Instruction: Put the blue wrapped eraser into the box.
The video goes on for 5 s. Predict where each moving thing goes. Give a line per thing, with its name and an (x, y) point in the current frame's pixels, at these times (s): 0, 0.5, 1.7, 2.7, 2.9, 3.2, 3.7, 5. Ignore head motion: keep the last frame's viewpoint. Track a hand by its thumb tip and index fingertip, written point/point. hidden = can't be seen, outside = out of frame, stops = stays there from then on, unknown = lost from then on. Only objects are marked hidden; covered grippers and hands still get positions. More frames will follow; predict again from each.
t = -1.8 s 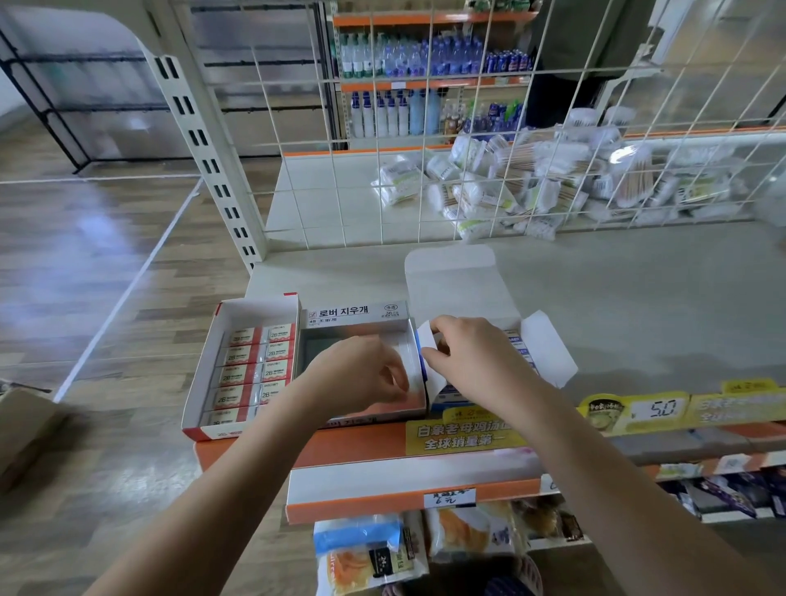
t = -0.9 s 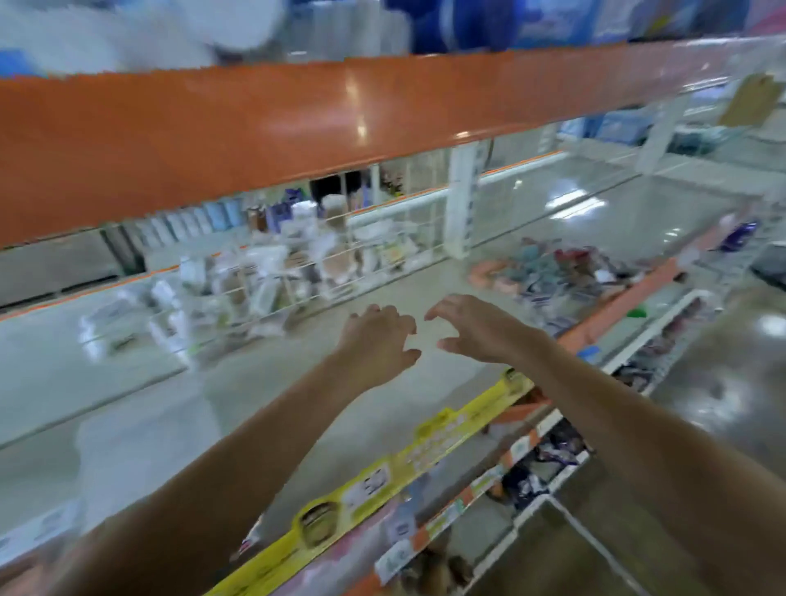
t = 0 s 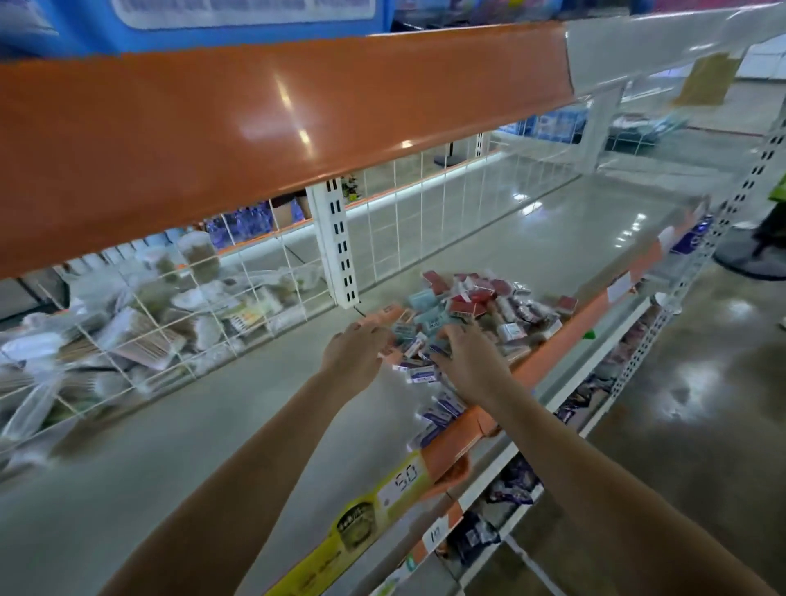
pink eraser: (393, 356) (387, 368) outside outside outside outside outside outside
blue and white wrapped eraser: hidden (433, 362) (38, 566) outside outside outside outside hidden
left hand: (377, 350)/(390, 331) (384, 368)/(386, 344) outside outside outside outside outside outside
right hand: (429, 349)/(441, 335) (432, 367)/(436, 343) (80, 556)/(52, 543) outside outside outside outside outside

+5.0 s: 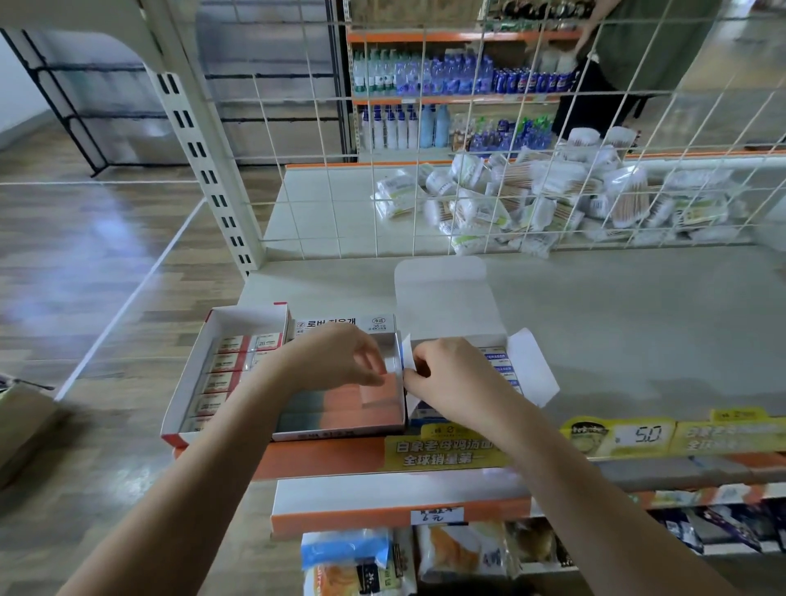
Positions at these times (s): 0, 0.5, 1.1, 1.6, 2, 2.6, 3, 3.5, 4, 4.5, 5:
pink eraser: hidden hidden hidden hidden hidden outside outside outside (739, 282) (494, 316) (325, 347)
light blue eraser: hidden hidden hidden hidden hidden hidden outside outside (771, 292) (538, 308) (370, 328)
left hand: (387, 377)/(388, 374) (388, 382)/(390, 380) (384, 385)/(385, 383) (512, 287)/(506, 272) outside outside outside outside (732, 297)/(743, 270) (491, 332)/(490, 305) (328, 361)/(318, 337)
right hand: (403, 366)/(427, 383) (405, 367)/(427, 385) (403, 366)/(423, 382) (528, 303)/(518, 278) outside outside outside outside outside/(779, 293) (552, 295)/(560, 313) (377, 316)/(376, 321)

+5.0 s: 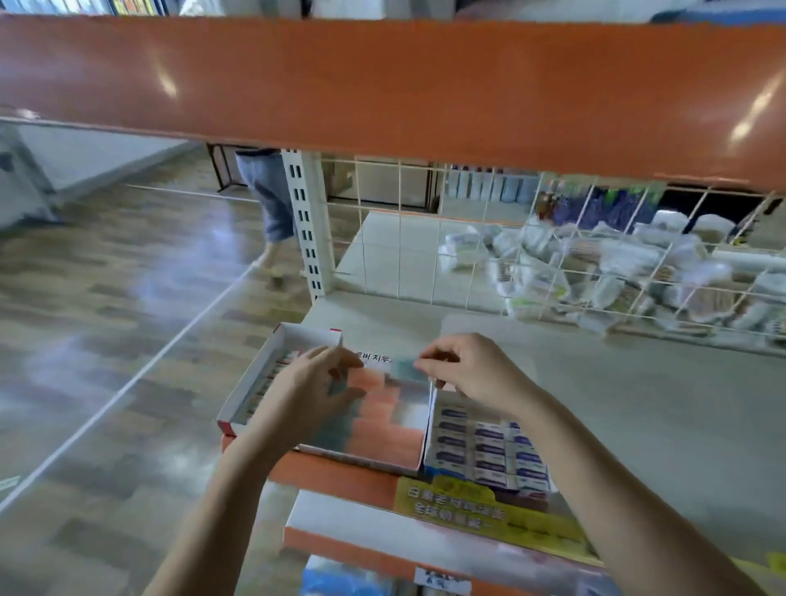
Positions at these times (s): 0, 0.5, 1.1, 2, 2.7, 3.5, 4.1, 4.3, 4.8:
pink eraser: (365, 379) (346, 377) (319, 363) (323, 372) (383, 376) (408, 419) stops
light blue eraser: (408, 370) (391, 380) (337, 399) (318, 435) (329, 439) stops
left hand: (365, 391)/(360, 368) (346, 385)/(346, 365) (318, 376)/(319, 351) (324, 382)/(324, 359) (385, 380)/(393, 357) (421, 413)/(422, 406) (419, 402)/(426, 393) (417, 406)/(428, 398) (416, 405)/(424, 405)
right hand: (416, 361)/(414, 365) (397, 370)/(395, 366) (345, 389)/(347, 387) (329, 425)/(329, 417) (428, 373)/(439, 364) (440, 390)/(448, 405) stops

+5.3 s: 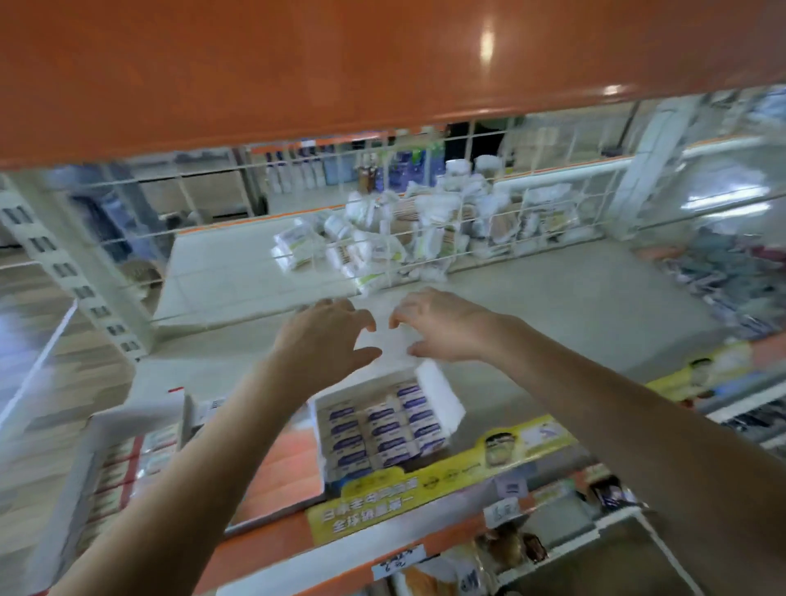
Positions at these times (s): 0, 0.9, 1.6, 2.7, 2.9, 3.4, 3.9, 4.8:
light blue eraser: hidden hidden hidden (551, 281) (468, 302) (264, 375) (189, 419) (165, 434)
light blue eraser: hidden hidden (732, 264) (580, 274) (497, 294) (309, 361) (235, 421) (204, 491)
left hand: (383, 344)/(379, 319) (707, 269)/(722, 243) (690, 254)/(695, 243) (532, 269)/(556, 275) (454, 288)/(471, 293) (247, 362)/(263, 367) (170, 404)/(188, 399) (152, 429)/(159, 421)
right hand: (402, 343)/(386, 317) (770, 279)/(748, 260) (751, 259)/(737, 253) (592, 265)/(577, 266) (510, 283)/(494, 285) (321, 348)/(312, 351) (239, 409)/(239, 409) (204, 476)/(204, 470)

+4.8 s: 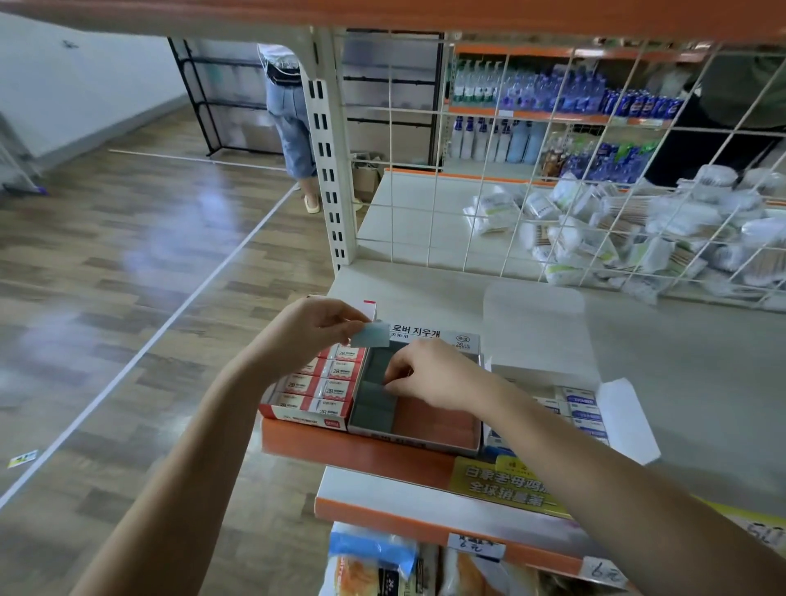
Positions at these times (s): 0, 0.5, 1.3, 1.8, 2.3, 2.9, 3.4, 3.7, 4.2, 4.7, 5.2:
light blue eraser: (370, 334) (376, 342) (380, 370) (384, 375) hidden hidden hidden hidden hidden hidden hidden
pink eraser: hidden hidden hidden hidden hidden hidden outside outside outside outside (711, 367)
light blue eraser: hidden hidden hidden hidden hidden hidden hidden outside outside outside (751, 375)
left hand: (361, 325)/(371, 322) (369, 331)/(381, 325) (385, 361)/(391, 357) (395, 359)/(409, 366) (619, 294)/(612, 268) outside outside outside outside outside (692, 363)/(707, 369)
right hand: (383, 382)/(380, 377) (406, 368)/(402, 363) (474, 362)/(475, 359) (472, 362)/(472, 354) (651, 326)/(639, 299) outside outside outside outside outside (756, 365)/(739, 365)

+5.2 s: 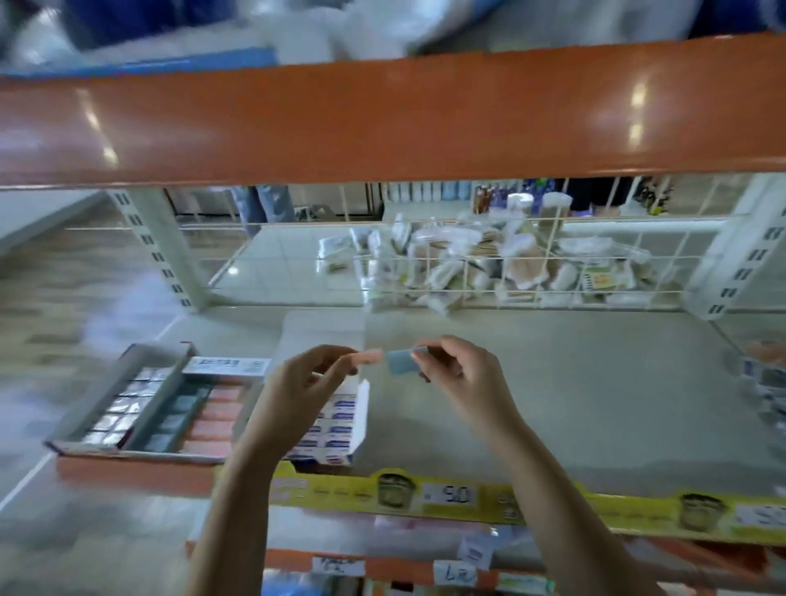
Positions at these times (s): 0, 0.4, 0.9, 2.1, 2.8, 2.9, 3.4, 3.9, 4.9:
pink eraser: (366, 358) (245, 357) (188, 357) (131, 369) (128, 372) (128, 374) (132, 372) (206, 376) (244, 385)
light blue eraser: (404, 360) (278, 357) (216, 356) (183, 383) (183, 386) (183, 386) (187, 384) hidden hidden
left hand: (357, 356)/(363, 359) (230, 346)/(237, 362) (175, 348)/(182, 357) (120, 358)/(129, 375) (116, 361)/(127, 369) (116, 362)/(127, 370) (121, 364)/(132, 367) (204, 380)/(211, 361) (235, 387)/(246, 366)
right hand: (413, 352)/(411, 354) (289, 346)/(286, 352) (230, 353)/(229, 348) (190, 371)/(200, 367) (205, 372)/(202, 371) (206, 372)/(200, 370) (193, 369)/(197, 365) (242, 357)/(251, 347) (268, 367)/(271, 370)

